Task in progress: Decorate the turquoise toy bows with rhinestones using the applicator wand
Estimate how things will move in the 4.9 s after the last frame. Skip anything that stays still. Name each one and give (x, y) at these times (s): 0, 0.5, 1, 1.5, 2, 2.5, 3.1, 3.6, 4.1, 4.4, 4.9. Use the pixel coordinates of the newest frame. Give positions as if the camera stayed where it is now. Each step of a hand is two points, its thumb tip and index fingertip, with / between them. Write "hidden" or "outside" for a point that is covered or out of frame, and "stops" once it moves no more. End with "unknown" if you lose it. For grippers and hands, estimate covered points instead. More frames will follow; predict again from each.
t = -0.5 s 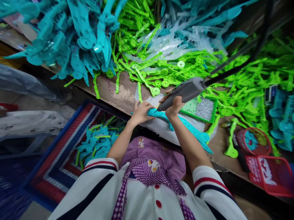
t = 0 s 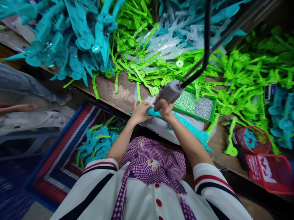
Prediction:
turquoise toy bow with green limbs: (172, 121) (173, 120) (173, 121) (174, 120) (174, 121) (172, 122) (171, 122) (173, 122) (173, 122) (174, 121) (179, 119)
gray corded applicator wand: (169, 95) (186, 99) (214, 101) (204, 83) (202, 86) (195, 98) (178, 98) (218, 102) (219, 86) (207, 84) (207, 85)
left hand: (153, 117)/(153, 109) (153, 117)/(153, 109) (153, 118)/(153, 108) (162, 118)/(162, 112) (162, 118)/(163, 109) (161, 118)/(162, 112) (160, 117)/(160, 113) (161, 118)/(162, 112) (161, 118)/(163, 112) (162, 118)/(163, 112) (146, 111)/(144, 104)
right hand: (162, 100)/(156, 102) (178, 103)/(168, 100) (209, 98)/(195, 93) (201, 85)/(191, 86) (198, 85)/(189, 86) (191, 102)/(177, 96) (170, 103)/(164, 102) (207, 100)/(192, 95) (214, 85)/(199, 85) (203, 84)/(191, 85) (203, 86)/(191, 85)

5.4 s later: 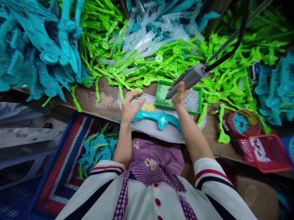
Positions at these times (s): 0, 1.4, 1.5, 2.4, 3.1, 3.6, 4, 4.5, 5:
gray corded applicator wand: (187, 81) (242, 125) (233, 120) (227, 92) (202, 88) (264, 120) (246, 128) (218, 124) (252, 109)
left hand: (145, 99)/(143, 94) (155, 120)/(156, 114) stops
right hand: (182, 82)/(173, 82) (235, 130)/(212, 114) (230, 129)/(210, 114) (229, 101)/(205, 94) (200, 89)/(188, 88) (258, 119)/(227, 104) (253, 138)/(229, 117) (218, 130)/(207, 124) (253, 114)/(227, 104)

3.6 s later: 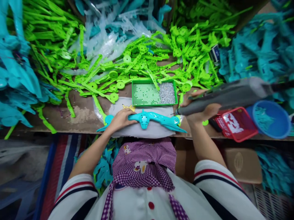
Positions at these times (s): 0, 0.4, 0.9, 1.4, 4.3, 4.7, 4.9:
gray corded applicator wand: (224, 98) (213, 108) (194, 110) (215, 90) (216, 123) (187, 95) (182, 90)
right hand: (209, 102)/(188, 92) (211, 119)/(194, 103) (188, 117)/(181, 113) (206, 98)/(189, 92) (213, 130)/(200, 119) (190, 107)/(177, 102) (184, 104)/(178, 98)

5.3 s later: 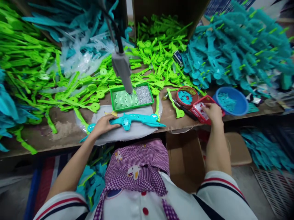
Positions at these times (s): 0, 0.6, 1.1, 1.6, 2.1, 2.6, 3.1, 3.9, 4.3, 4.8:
turquoise toy bow with green limbs: (126, 121) (126, 120) (126, 121) (125, 121) (126, 121) (126, 121) (127, 121) (126, 122) (126, 121) (122, 127)
left hand: (121, 125)/(119, 119) (120, 125)/(119, 119) (120, 125)/(119, 119) (120, 125)/(120, 119) (121, 125)/(120, 119) (121, 125)/(120, 119) (121, 125)/(120, 119) (115, 130)/(114, 123) (85, 127)/(84, 125) (80, 139)/(76, 137)
right hand: (200, 107)/(202, 106) (208, 106)/(207, 106) (211, 108)/(212, 109) (154, 117)/(155, 118) (144, 118)/(146, 120) (143, 118)/(145, 119) (143, 117)/(145, 119) (142, 118)/(144, 119) (142, 118)/(145, 118) (100, 140)/(102, 141)

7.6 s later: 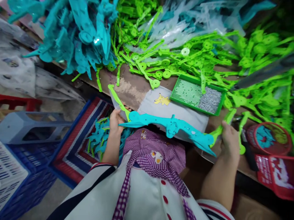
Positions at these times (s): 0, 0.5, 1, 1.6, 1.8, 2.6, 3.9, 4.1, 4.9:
turquoise toy bow with green limbs: (172, 126) (176, 118) (177, 113) (182, 111) (185, 109) (171, 111) (156, 123) (156, 121) (155, 126)
loose lime green bow limb: (241, 133) (241, 133) (241, 133) (241, 133) (241, 133) (241, 133) (247, 124) (261, 118) hidden
left hand: (121, 108)/(124, 103) (129, 101)/(133, 96) (178, 112)/(177, 112) (226, 142)/(215, 136) (226, 142)/(214, 135) (172, 110)/(171, 104) (146, 124)/(154, 119) (148, 124)/(155, 119) (144, 130)/(159, 127)

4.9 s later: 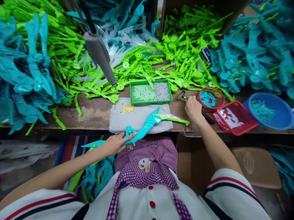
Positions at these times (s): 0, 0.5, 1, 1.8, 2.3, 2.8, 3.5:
turquoise toy bow with green limbs: (131, 134) (133, 137) (134, 139) (132, 138) (153, 117) (153, 114) (146, 119)
small hammer with black handle: (198, 109) (175, 128) (168, 130) (183, 126) (176, 127) (138, 136) (126, 127)
left hand: (123, 144)/(134, 134) (127, 147)/(138, 135) (126, 149)/(137, 138) (126, 148)/(136, 137) (148, 124)/(155, 116) (104, 130)/(100, 126) (106, 131)/(102, 132)
right hand: (187, 100)/(187, 100) (171, 123)/(171, 127) (165, 125)/(168, 126) (180, 120)/(182, 123) (175, 120)/(172, 123) (142, 141)/(143, 142) (134, 128)/(139, 131)

